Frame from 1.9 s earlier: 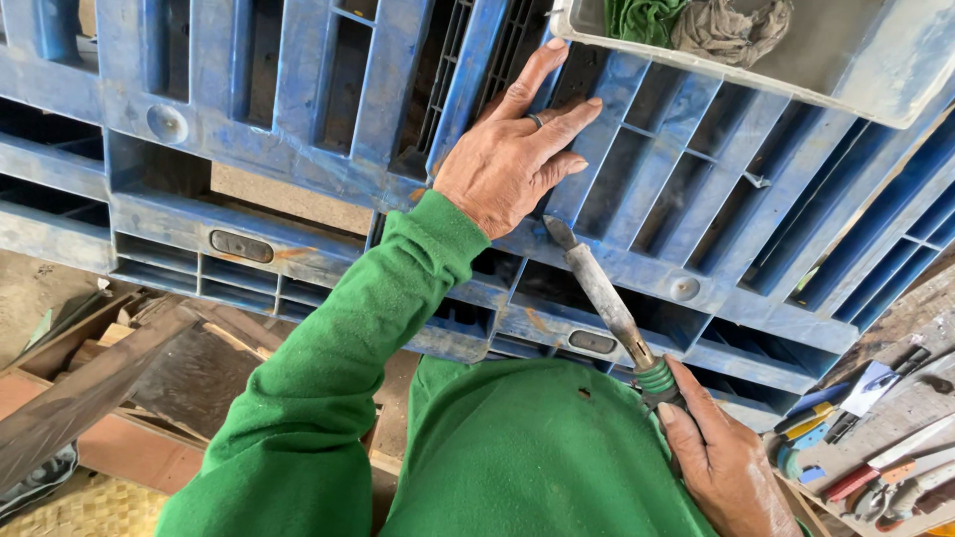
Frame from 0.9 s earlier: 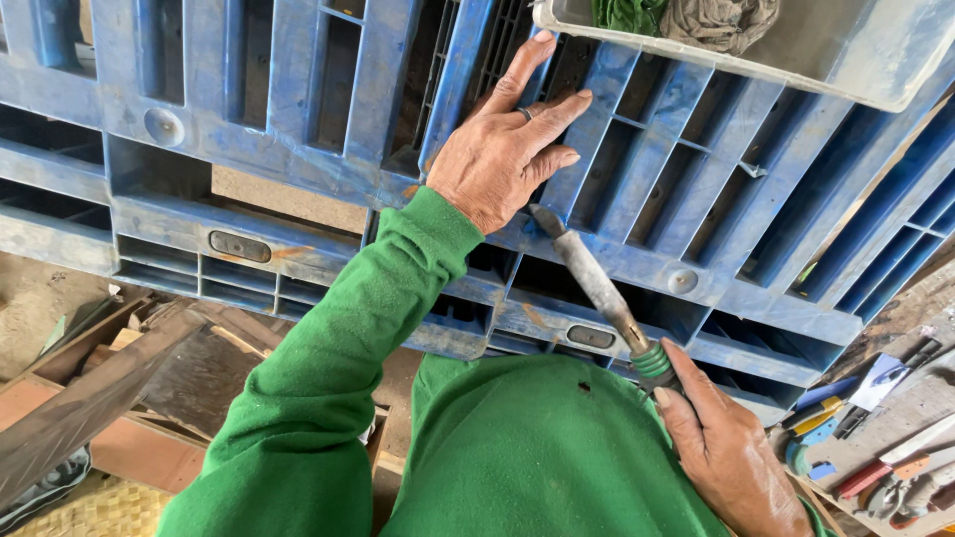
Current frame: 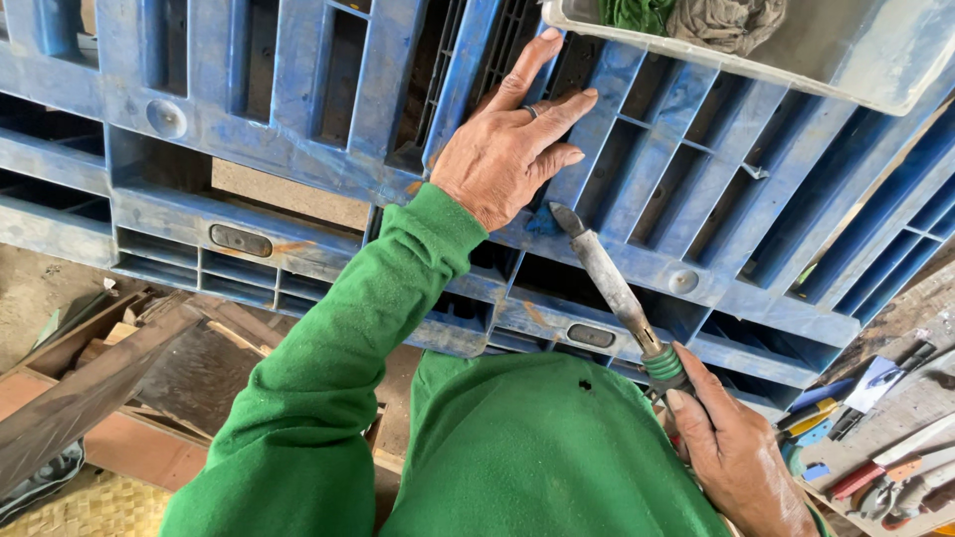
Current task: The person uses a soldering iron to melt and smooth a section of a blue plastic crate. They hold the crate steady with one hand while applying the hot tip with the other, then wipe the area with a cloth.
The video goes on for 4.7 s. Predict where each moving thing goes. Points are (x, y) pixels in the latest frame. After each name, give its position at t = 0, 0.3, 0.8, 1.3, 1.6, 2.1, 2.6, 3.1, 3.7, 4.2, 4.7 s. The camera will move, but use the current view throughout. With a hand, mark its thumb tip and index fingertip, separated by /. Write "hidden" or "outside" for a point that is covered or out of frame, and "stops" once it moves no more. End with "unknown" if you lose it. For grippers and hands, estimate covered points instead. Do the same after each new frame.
soldering iron with green and black handle: (642, 331) (646, 340) (654, 334) (659, 338) (662, 335) (665, 335) (663, 333) (667, 335) (645, 337) (651, 354) (669, 340)
right hand: (673, 402)/(684, 355) (678, 404)/(686, 358) (690, 407)/(696, 354) (701, 407)/(710, 352) (704, 403)/(713, 349) (702, 405)/(713, 351) (700, 405)/(709, 347) (703, 403)/(702, 354) (679, 401)/(689, 350) (688, 419)/(696, 368) (705, 411)/(707, 359)

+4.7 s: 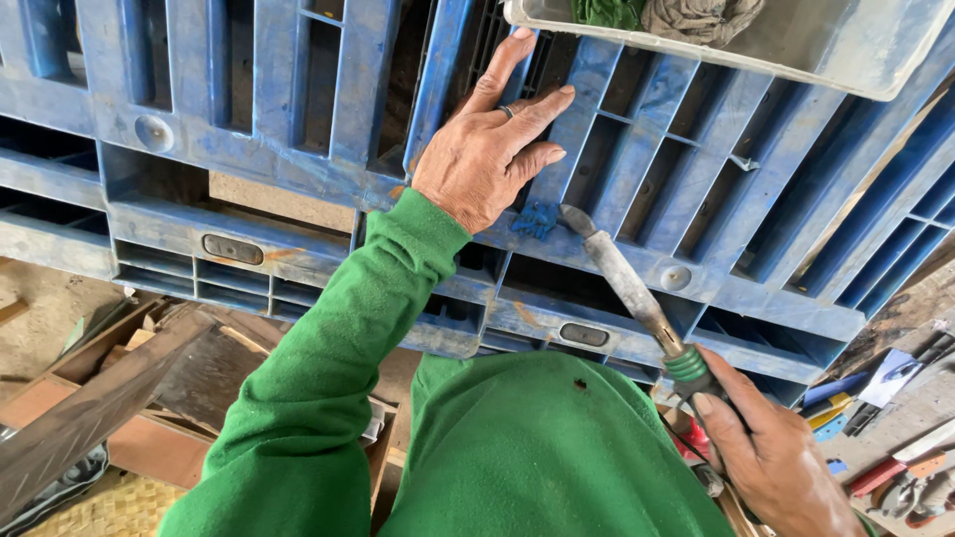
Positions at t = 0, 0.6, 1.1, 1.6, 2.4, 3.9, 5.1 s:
soldering iron with green and black handle: (662, 333) (698, 257) (725, 152) (714, 142) (684, 116) (680, 127) (677, 136)
right hand: (699, 404)/(702, 350) (792, 351)/(759, 264) (828, 169)/(792, 108) (818, 144)/(784, 84) (792, 101)/(744, 54) (785, 123)/(741, 63) (775, 132)/(730, 80)

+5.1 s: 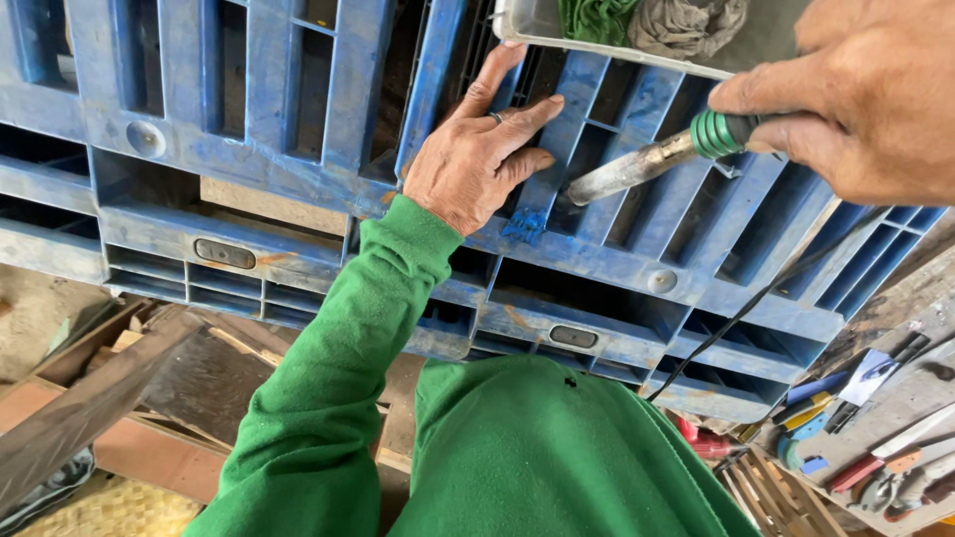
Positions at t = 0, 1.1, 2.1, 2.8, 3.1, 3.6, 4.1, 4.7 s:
soldering iron with green and black handle: (670, 151) (671, 150) (654, 248) (672, 241) (680, 246) (703, 244) (672, 279) (703, 264)
left hand: (548, 160)/(565, 96) (542, 161)/(558, 100) (539, 161)/(551, 104) (539, 160)/(551, 104) (541, 165)/(553, 105) (544, 168)/(555, 109) (541, 169)/(553, 109) (534, 158)/(540, 101)
right hand: (768, 150)/(724, 96) (764, 142)/(729, 93) (783, 285)/(722, 228) (803, 270)/(745, 225) (848, 282)/(755, 233) (836, 282)/(782, 238) (797, 321)/(739, 280) (813, 325)/(775, 278)

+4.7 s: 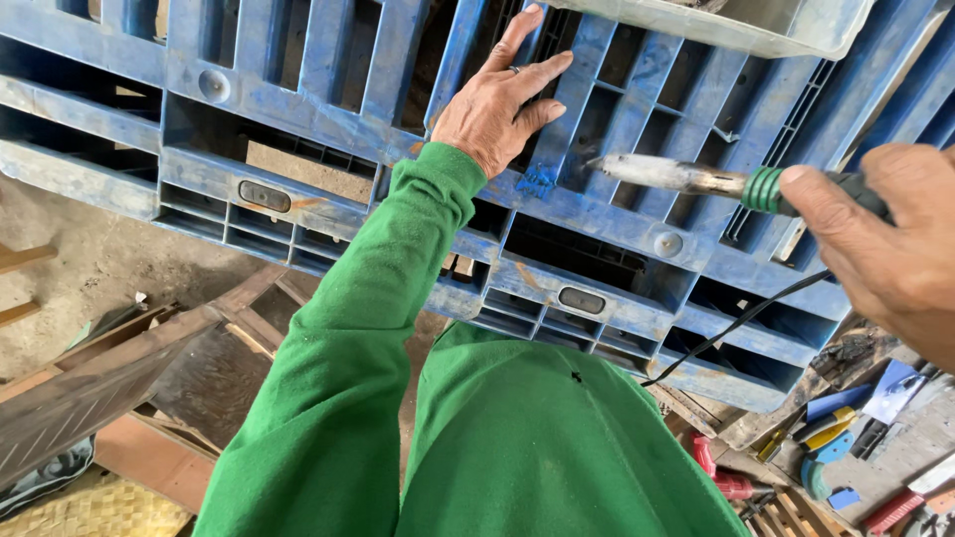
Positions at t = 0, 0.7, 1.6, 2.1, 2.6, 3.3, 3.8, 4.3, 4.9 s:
soldering iron with green and black handle: (716, 182) (684, 144) (757, 250) (490, 271) (429, 229) (310, 131) (350, 107) (376, 57) (392, 16)
left hand: (561, 109)/(567, 56) (553, 107)/(563, 58) (543, 85)/(566, 37) (343, 227)/(362, 186) (352, 292)/(359, 244) (219, 198)/(250, 168) (234, 154)/(274, 112) (257, 137)/(270, 128) (304, 97)/(335, 116)
right hand: (823, 231)/(783, 183) (770, 162)/(761, 115) (796, 316)/(805, 286) (408, 302)/(438, 272) (346, 271)/(372, 217) (659, 132)/(695, 121) (665, 177)/(689, 147) stops

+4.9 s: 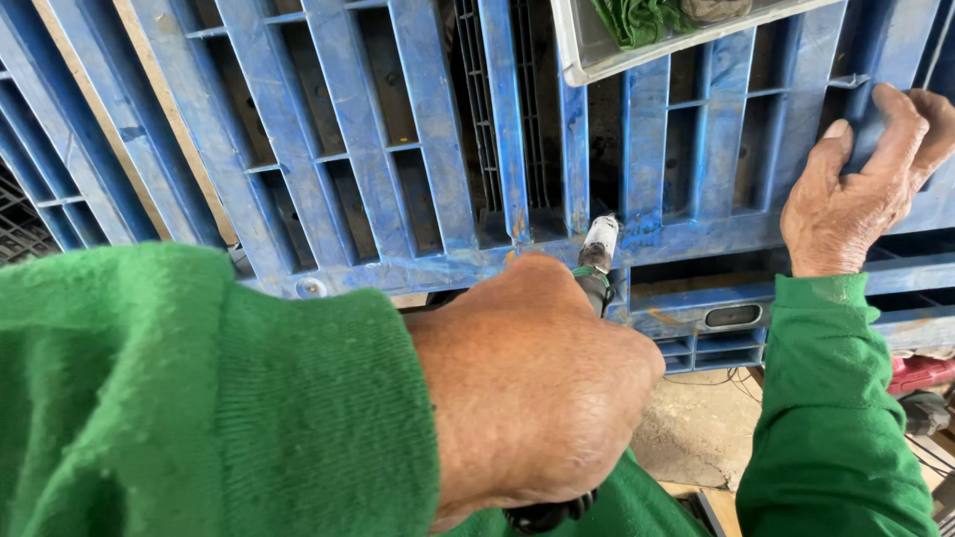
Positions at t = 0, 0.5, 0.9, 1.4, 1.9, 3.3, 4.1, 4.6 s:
soldering iron with green and black handle: (594, 264) (586, 258) (566, 249) (610, 252) (650, 266) (602, 232) (665, 232) (696, 221)
left hand: (593, 435)/(598, 405) (557, 396)/(572, 398) (513, 427)/(495, 426) (574, 427)/(566, 423) (647, 401)/(608, 413) (483, 443)/(519, 380) (572, 392)/(558, 368) (619, 354)/(588, 359)

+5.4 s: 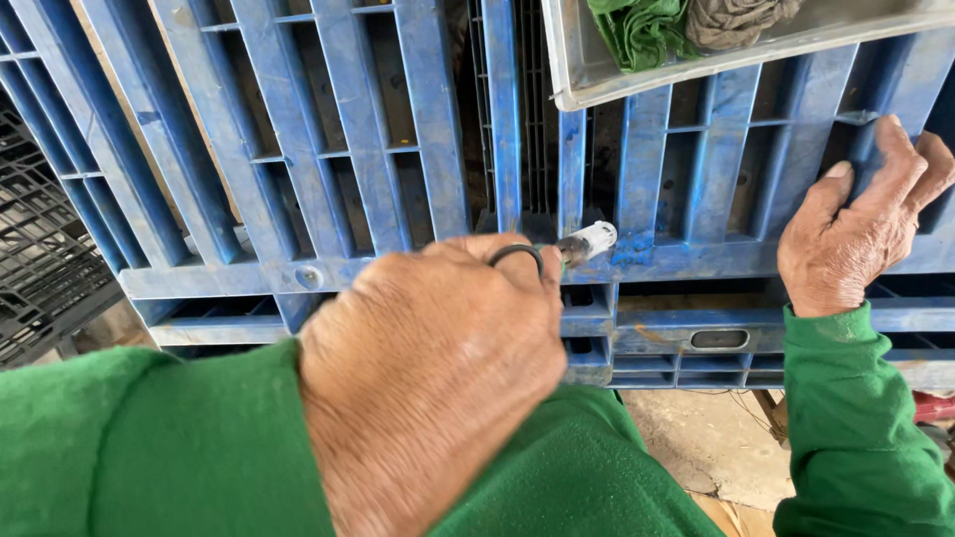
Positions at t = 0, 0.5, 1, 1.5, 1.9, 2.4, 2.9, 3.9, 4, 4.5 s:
soldering iron with green and black handle: (564, 254) (554, 271) (561, 273) (559, 263) (562, 266) (543, 265) (511, 272) (559, 277) (557, 277) (551, 262)
left hand: (477, 325)/(472, 272) (434, 346)/(488, 282) (472, 344)/(459, 278) (478, 327)/(461, 263) (486, 323)/(468, 274) (425, 372)/(458, 297) (415, 386)/(443, 307) (505, 380)/(505, 313) (502, 374)/(511, 306) (468, 350)/(494, 288)

